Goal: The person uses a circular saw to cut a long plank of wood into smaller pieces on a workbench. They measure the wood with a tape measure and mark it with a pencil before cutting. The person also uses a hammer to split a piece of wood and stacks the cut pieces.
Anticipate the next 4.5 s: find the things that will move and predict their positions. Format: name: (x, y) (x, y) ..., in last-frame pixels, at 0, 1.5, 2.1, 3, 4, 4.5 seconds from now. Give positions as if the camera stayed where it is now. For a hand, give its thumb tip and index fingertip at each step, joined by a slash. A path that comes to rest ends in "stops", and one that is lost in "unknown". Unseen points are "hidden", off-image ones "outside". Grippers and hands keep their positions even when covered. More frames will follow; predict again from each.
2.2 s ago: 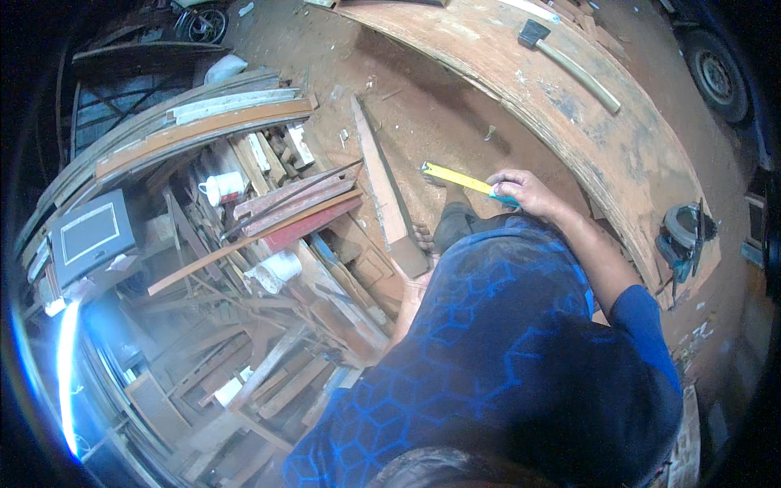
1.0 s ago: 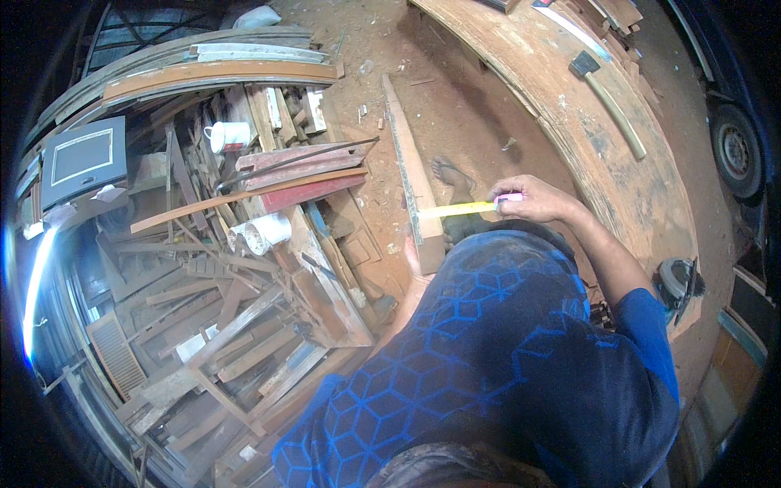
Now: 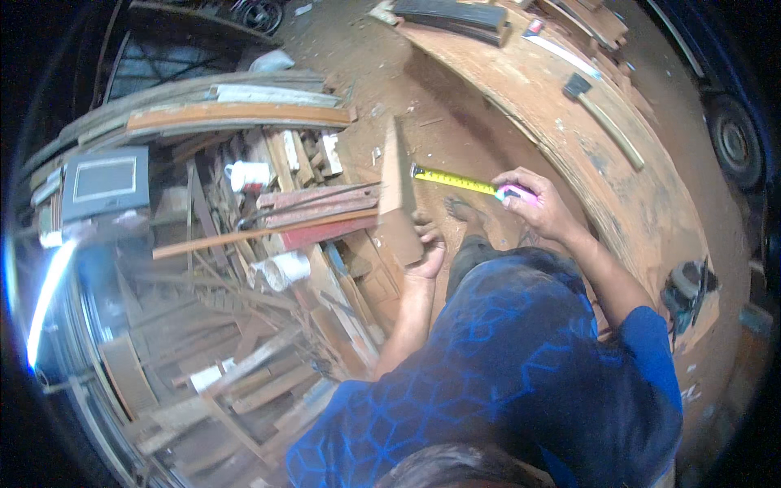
long wooden plank: (397, 189) (432, 212) (422, 235) (418, 231) stops
blue and pink tape measure: (515, 194) (515, 231) (485, 181) (420, 166) stops
left hand: (394, 226)/(407, 214) (456, 255)/(475, 248) (431, 308)/(453, 306) (416, 313)/(440, 325) (412, 306)/(439, 317) (411, 306)/(439, 316)
right hand: (507, 204)/(500, 187) (508, 226)/(501, 222) (479, 184)/(480, 186) (415, 171)/(417, 168) (422, 170)/(421, 166) (423, 172)/(421, 167)

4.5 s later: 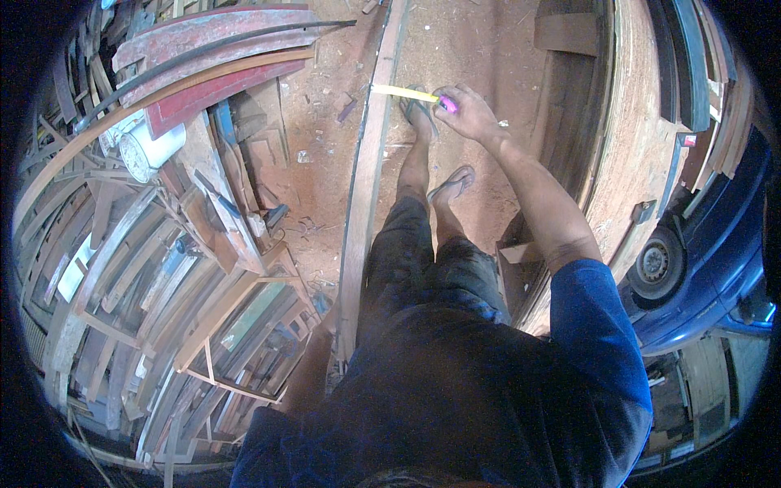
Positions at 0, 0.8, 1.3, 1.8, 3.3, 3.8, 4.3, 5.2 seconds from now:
long wooden plank: (369, 159) (361, 165) (350, 160) (359, 193) (497, 330) (503, 324) (509, 317) (522, 357)
blue and pink tape measure: (447, 104) (437, 111) (459, 168) (509, 248) (527, 316) (527, 316) (533, 374) (515, 441)
left hand: (343, 293)/(366, 299) (339, 291)/(363, 296) (329, 296)/(353, 299) (333, 289)/(374, 283) (447, 349)/(525, 314) unknown
right hand: (438, 111)/(438, 94) (424, 116)/(425, 97) (448, 168)/(449, 151) (497, 221)/(501, 205) (520, 282)/(523, 271) (526, 276)/(525, 265) (540, 313)/(535, 299) (521, 366)/(514, 348)

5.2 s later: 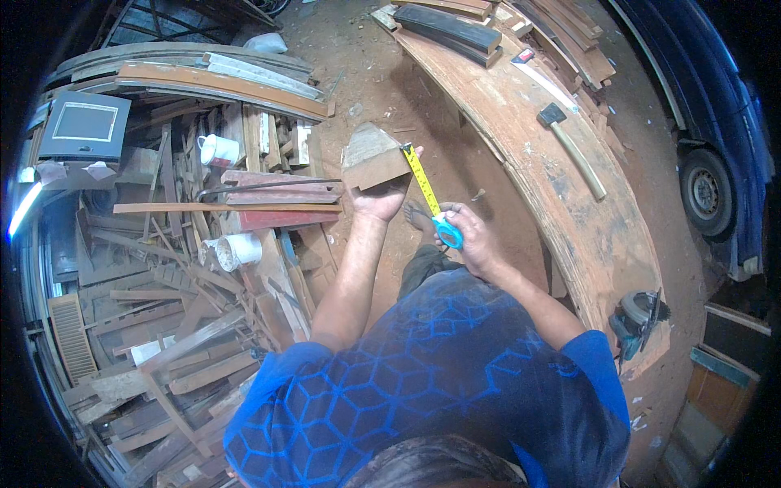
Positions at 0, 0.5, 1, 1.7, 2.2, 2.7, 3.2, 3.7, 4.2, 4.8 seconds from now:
long wooden plank: (372, 154) (372, 155) (375, 190) (392, 206) (395, 203) (396, 204) (403, 201) (412, 197) (412, 183) (376, 204)
blue and pink tape measure: (448, 232) (444, 234) (525, 234) (601, 247) (602, 246) (601, 246) (597, 255) stops
left hand: (353, 155)/(372, 136) (351, 157)/(372, 137) (356, 213)/(393, 193) (398, 231)/(422, 235) (423, 242)/(435, 251) (424, 245)/(438, 255) (426, 244)/(440, 256) (437, 243)/(444, 252) (409, 219)/(408, 215) (366, 248)/(377, 247)
right hand: (450, 213)/(439, 210) (448, 215)/(439, 210) (534, 220)/(532, 214) (591, 243)/(610, 234) (595, 246)/(610, 240) (595, 245)/(609, 239) (565, 237)/(578, 230) (447, 251)/(458, 254) (451, 202)/(440, 211) (396, 245)/(405, 261)

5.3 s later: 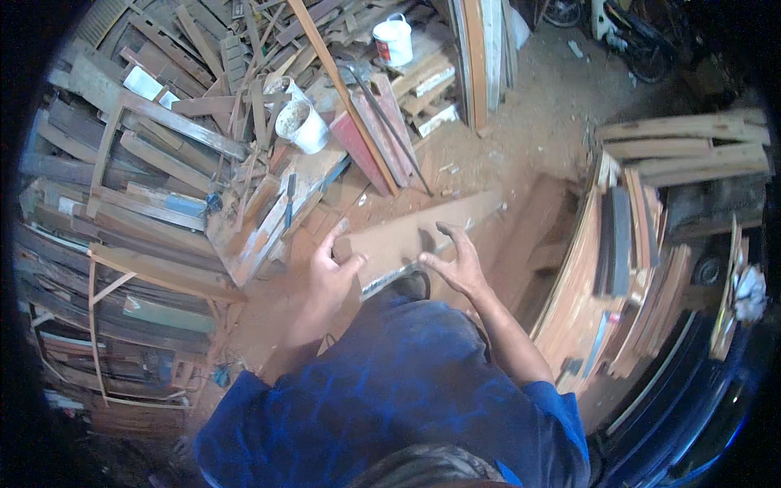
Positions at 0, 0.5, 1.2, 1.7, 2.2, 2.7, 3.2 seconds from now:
long wooden plank: (412, 237) (460, 128) (512, 10) (421, 4) (404, 18) (397, 30) (397, 30)
left hand: (368, 258)/(348, 222) (466, 120)/(440, 76) outside outside outside (410, 62)/(400, 67) (520, 105)/(519, 118)
right hand: (422, 257)/(438, 227) (447, 145)/(451, 118) outside (562, 78)/(561, 86) (569, 102)/(570, 109) (536, 46)/(537, 51) (502, 4)/outside

